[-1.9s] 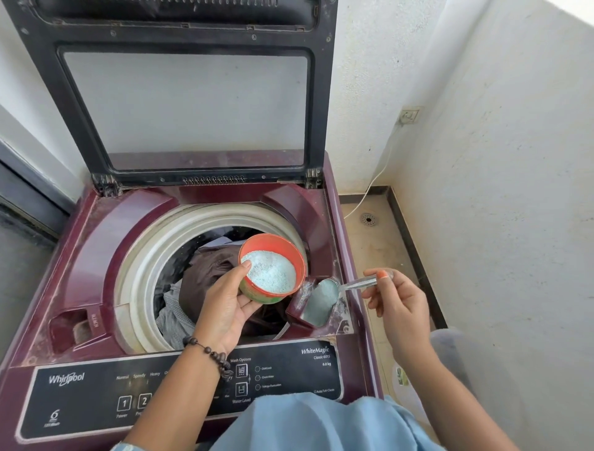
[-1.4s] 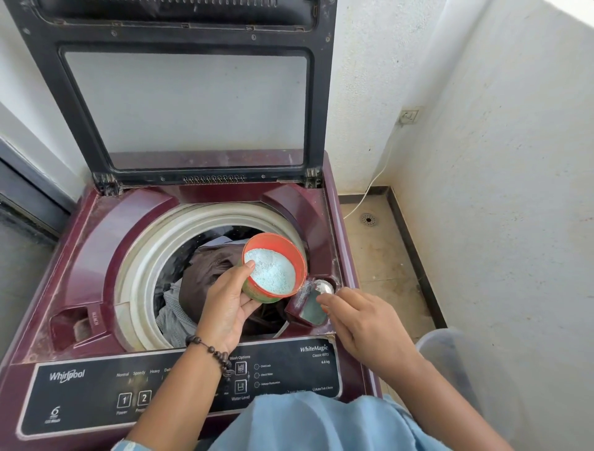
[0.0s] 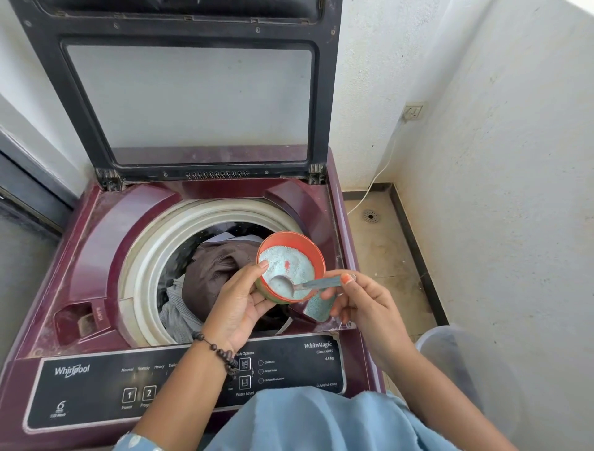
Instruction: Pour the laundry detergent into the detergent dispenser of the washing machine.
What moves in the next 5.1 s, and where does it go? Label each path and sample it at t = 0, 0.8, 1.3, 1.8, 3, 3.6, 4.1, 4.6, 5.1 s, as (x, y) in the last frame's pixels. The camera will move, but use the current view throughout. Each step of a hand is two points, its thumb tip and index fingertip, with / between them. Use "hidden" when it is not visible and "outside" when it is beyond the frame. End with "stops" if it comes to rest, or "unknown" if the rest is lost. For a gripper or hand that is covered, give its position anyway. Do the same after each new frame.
orange-rimmed detergent tub: (290, 268) (273, 266) (276, 266) (277, 266) (324, 270) (456, 283) outside outside outside
metal measuring spoon: (305, 285) (358, 279) (333, 290) (337, 297) outside stops
left hand: (269, 265)/(275, 264) (253, 263)/(257, 261) (256, 262)/(260, 261) (256, 265)/(260, 260) (301, 266)/(309, 264) (430, 279)/(427, 278) outside outside outside
right hand: (343, 276)/(323, 278) (398, 273)/(381, 271) (350, 304)/(337, 294) (362, 320)/(343, 310) (346, 313)/(368, 262) (455, 325)/(493, 250) outside outside outside

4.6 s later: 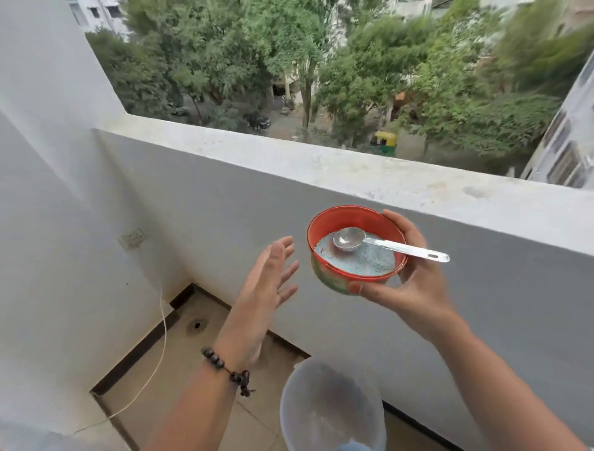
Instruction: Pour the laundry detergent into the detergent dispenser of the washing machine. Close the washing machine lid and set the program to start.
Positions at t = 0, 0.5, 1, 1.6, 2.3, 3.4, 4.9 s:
orange-rimmed detergent tub: (356, 248) (442, 175) (435, 174) (434, 176) (434, 176) hidden hidden
left hand: (282, 245)/(297, 237) (420, 193)/(385, 164) (443, 183)/(409, 157) (430, 165)/(390, 134) (321, 209)/(278, 148) outside outside
right hand: (351, 288)/(380, 213) (429, 201)/(463, 146) (419, 202)/(469, 136) (428, 189)/(473, 110) (321, 223)/(328, 155) outside outside

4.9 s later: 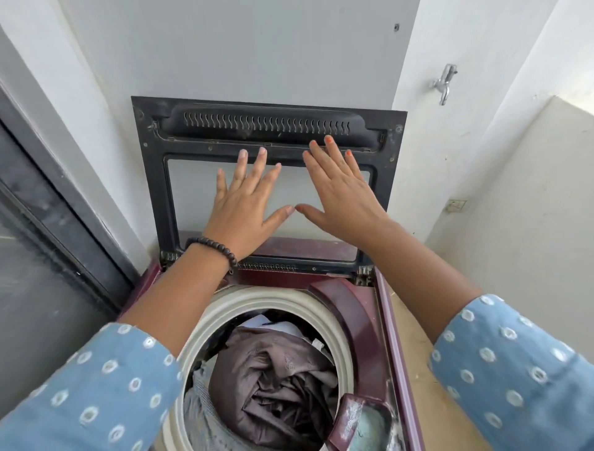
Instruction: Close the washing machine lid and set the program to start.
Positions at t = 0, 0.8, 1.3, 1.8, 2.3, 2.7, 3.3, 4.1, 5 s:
washing machine lid with window: (267, 193) (267, 196) (263, 202) (253, 227) (245, 271) (249, 343) (255, 356) (260, 356) (215, 427)
left hand: (293, 204)/(276, 162) (275, 135)/(270, 102) (271, 161)/(264, 113) (252, 208)/(250, 156) (273, 302)/(252, 252) (267, 448)/(247, 402) outside/(257, 429) (248, 445)/(255, 433) (153, 450)/outside
right hand: (297, 202)/(308, 149) (290, 143)/(301, 101) (299, 162)/(301, 116) (299, 188)/(296, 167) (268, 302)/(295, 264) outside/(287, 404) outside (291, 450)/(291, 449) outside/(231, 437)

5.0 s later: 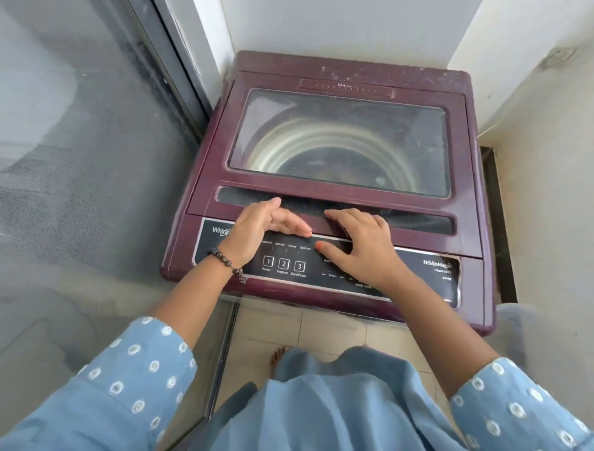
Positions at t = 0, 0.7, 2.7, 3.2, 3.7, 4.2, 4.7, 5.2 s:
left hand: (277, 198)/(308, 229) (266, 215)/(299, 228) unknown
right hand: (319, 243)/(326, 213) (266, 259)/(289, 202) (263, 256)/(289, 207) (263, 254)/(288, 206) (288, 274)/(303, 204) (279, 261)/(302, 203) stops

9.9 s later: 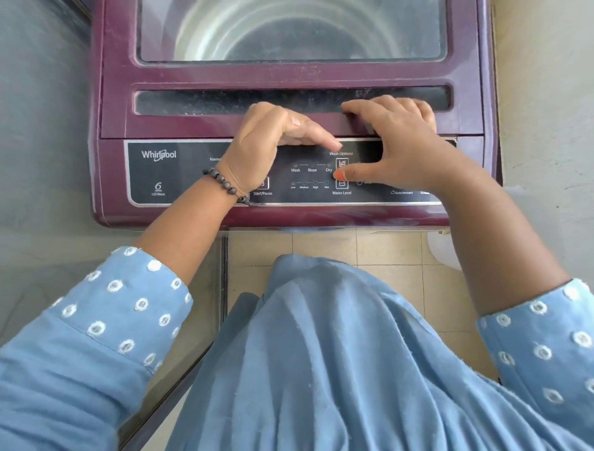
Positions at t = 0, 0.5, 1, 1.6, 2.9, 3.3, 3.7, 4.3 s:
left hand: (294, 124)/(340, 138) (261, 137)/(303, 152) (250, 127)/(296, 145) (251, 123)/(292, 146) (251, 125)/(293, 143) (251, 123)/(294, 144) (252, 121)/(294, 137) (257, 118)/(296, 136)
right hand: (332, 172)/(343, 103) (258, 177)/(265, 99) (256, 178)/(266, 105) (254, 177)/(265, 106) (254, 177)/(262, 105) (253, 178)/(263, 105) (258, 186)/(263, 106) (260, 196)/(262, 104)

